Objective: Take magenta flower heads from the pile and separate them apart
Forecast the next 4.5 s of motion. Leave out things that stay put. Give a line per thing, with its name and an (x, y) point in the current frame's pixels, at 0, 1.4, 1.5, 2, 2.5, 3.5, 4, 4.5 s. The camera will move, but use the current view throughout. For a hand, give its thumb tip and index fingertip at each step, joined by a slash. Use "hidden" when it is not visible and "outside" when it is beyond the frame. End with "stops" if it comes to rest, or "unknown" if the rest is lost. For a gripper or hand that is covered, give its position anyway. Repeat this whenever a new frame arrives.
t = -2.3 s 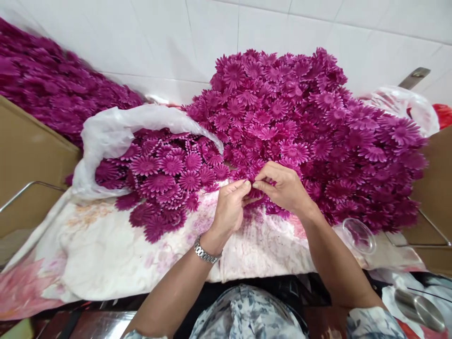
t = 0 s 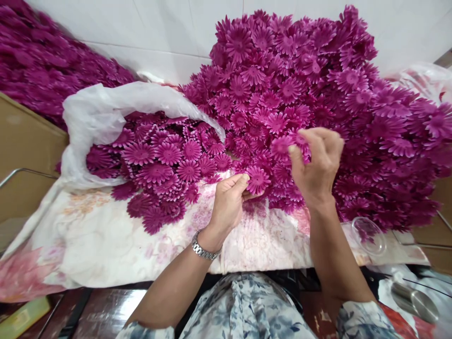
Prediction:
stack of magenta flower heads: (257, 180) (255, 180) (255, 178) (251, 178) (249, 178) (254, 178) (267, 185) (267, 186)
left hand: (255, 173)/(252, 185) (254, 174)/(249, 189) (254, 172)/(251, 187) (250, 171)/(248, 184) (249, 171)/(245, 184) (251, 172)/(249, 183) (263, 180)/(260, 185) (263, 179)/(262, 185)
right hand: (287, 146)/(290, 140) (262, 162)/(261, 171) (283, 148)/(278, 155) (245, 179)/(248, 176) (253, 169)/(253, 177) (314, 132)/(312, 132) (356, 252)/(363, 235) (351, 247)/(357, 236)

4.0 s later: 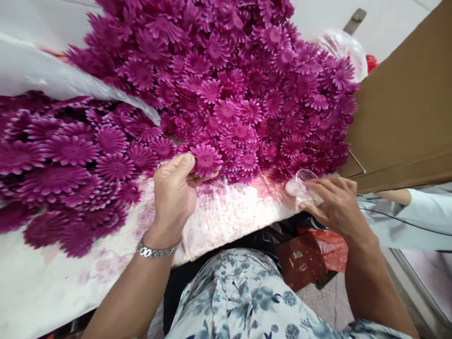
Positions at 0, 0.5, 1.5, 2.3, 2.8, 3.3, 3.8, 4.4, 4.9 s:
stack of magenta flower heads: (205, 160) (206, 161) (201, 198) (213, 212) (215, 215) (210, 216) (209, 221) (206, 223) (201, 226)
left hand: (198, 154)/(197, 162) (200, 155)/(201, 162) (201, 197)/(195, 196) (218, 216)/(218, 211) (218, 217)/(219, 214) (212, 215)/(214, 215) (216, 216)/(214, 222) (213, 220)/(211, 224) (205, 220)/(202, 221)
right hand: (300, 201)/(303, 185) (297, 198)/(300, 188) (238, 198)/(235, 204) (218, 212)/(221, 210) (220, 208)/(220, 212) (228, 202)/(226, 207) (222, 214)/(216, 218) (221, 213)/(218, 221) (226, 208)/(220, 215)

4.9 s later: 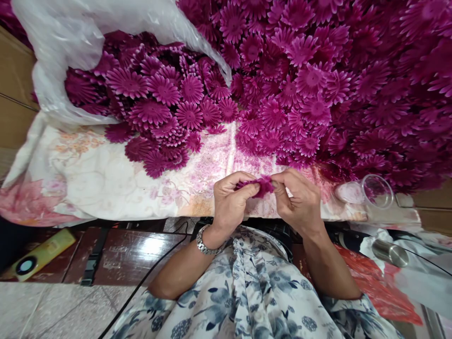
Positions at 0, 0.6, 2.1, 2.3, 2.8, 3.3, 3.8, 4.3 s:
stack of magenta flower heads: (251, 187) (254, 178) (248, 164) (254, 162) (246, 168) (250, 180) (254, 179) (250, 179)
left hand: (255, 184)/(255, 184) (257, 173)/(252, 176) (256, 159)/(249, 165) (259, 161)/(250, 167) (246, 168)/(244, 169) (254, 180)/(251, 184) (259, 179)/(257, 184) (253, 178)/(251, 186)
right hand: (281, 180)/(273, 184) (314, 166)/(312, 163) (265, 164)/(259, 146) (279, 145)/(266, 141) (258, 166)/(257, 157) (259, 173)/(257, 178) (255, 183)/(257, 180) (291, 162)/(295, 152)

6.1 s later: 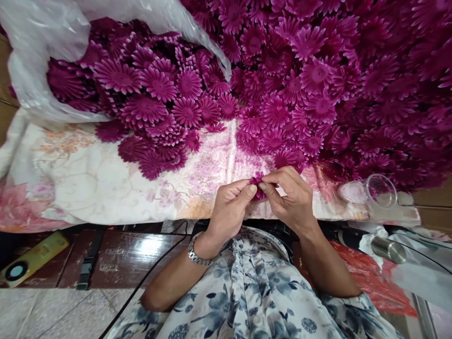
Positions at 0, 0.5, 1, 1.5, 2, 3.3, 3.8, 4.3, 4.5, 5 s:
stack of magenta flower heads: (258, 186) (254, 188) (248, 181) (259, 186) (248, 183) (256, 181) (262, 189) (260, 190) (257, 184) (258, 190)
left hand: (263, 186)/(252, 202) (256, 187)/(251, 201) (251, 178)/(250, 189) (259, 186)/(255, 197) (248, 180)/(245, 190) (254, 179)/(254, 184) (266, 188)/(264, 190) (262, 188)/(260, 191) (258, 182)/(258, 190) (263, 190)/(261, 192)
right hand: (263, 182)/(262, 186) (264, 183)/(261, 188) (294, 152)/(297, 143) (261, 183)/(265, 187) (312, 160)/(310, 161) (323, 158)/(327, 150) (266, 186)/(269, 188) (270, 185)/(266, 187) (261, 188)/(263, 181) (265, 187)/(260, 189)

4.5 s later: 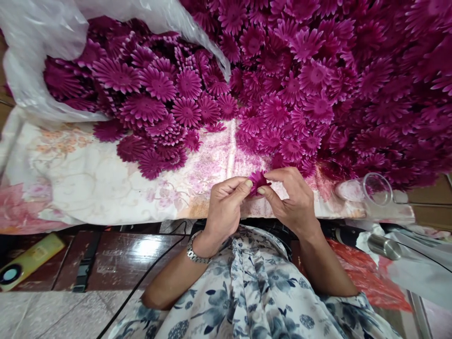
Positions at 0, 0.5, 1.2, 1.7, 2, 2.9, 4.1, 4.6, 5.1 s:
stack of magenta flower heads: (257, 183) (258, 188) (246, 190) (258, 187) (256, 191) (249, 187) (257, 188) (256, 190) (248, 190)
left hand: (258, 181)/(258, 188) (263, 189)/(261, 190) (246, 186)/(243, 195) (257, 188)/(257, 192) (256, 191)/(256, 193) (252, 179)/(250, 195) (258, 192)/(254, 206) (260, 194)/(255, 208) (256, 187)/(248, 191)
right hand: (261, 187)/(263, 180) (265, 186)/(260, 188) (316, 168)/(309, 166) (259, 186)/(261, 190) (263, 188)/(261, 193) (258, 193)/(257, 185) (258, 195)/(261, 192) (263, 192)/(260, 192) (264, 199)/(255, 188)

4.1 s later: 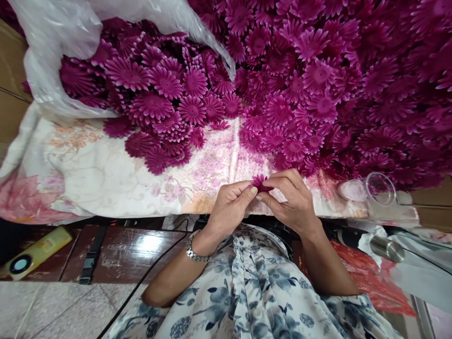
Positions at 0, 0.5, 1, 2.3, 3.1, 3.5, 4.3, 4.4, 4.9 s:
stack of magenta flower heads: (260, 185) (259, 187) (251, 186) (248, 188) (257, 185) (260, 184) (261, 193) (259, 193) (262, 188)
left hand: (261, 188)/(257, 202) (263, 190)/(258, 204) (259, 183)/(251, 187) (263, 192)/(256, 185) (269, 195)/(254, 157) (266, 188)/(262, 194) (269, 182)/(250, 200) (267, 180)/(253, 199) (269, 192)/(259, 199)
right hand: (260, 192)/(263, 189) (266, 189)/(262, 189) (267, 195)/(258, 184) (319, 154)/(331, 131) (267, 188)/(269, 189) (268, 188)/(271, 192) (272, 195)/(278, 185) (265, 196)/(269, 189) (335, 160)/(331, 153)

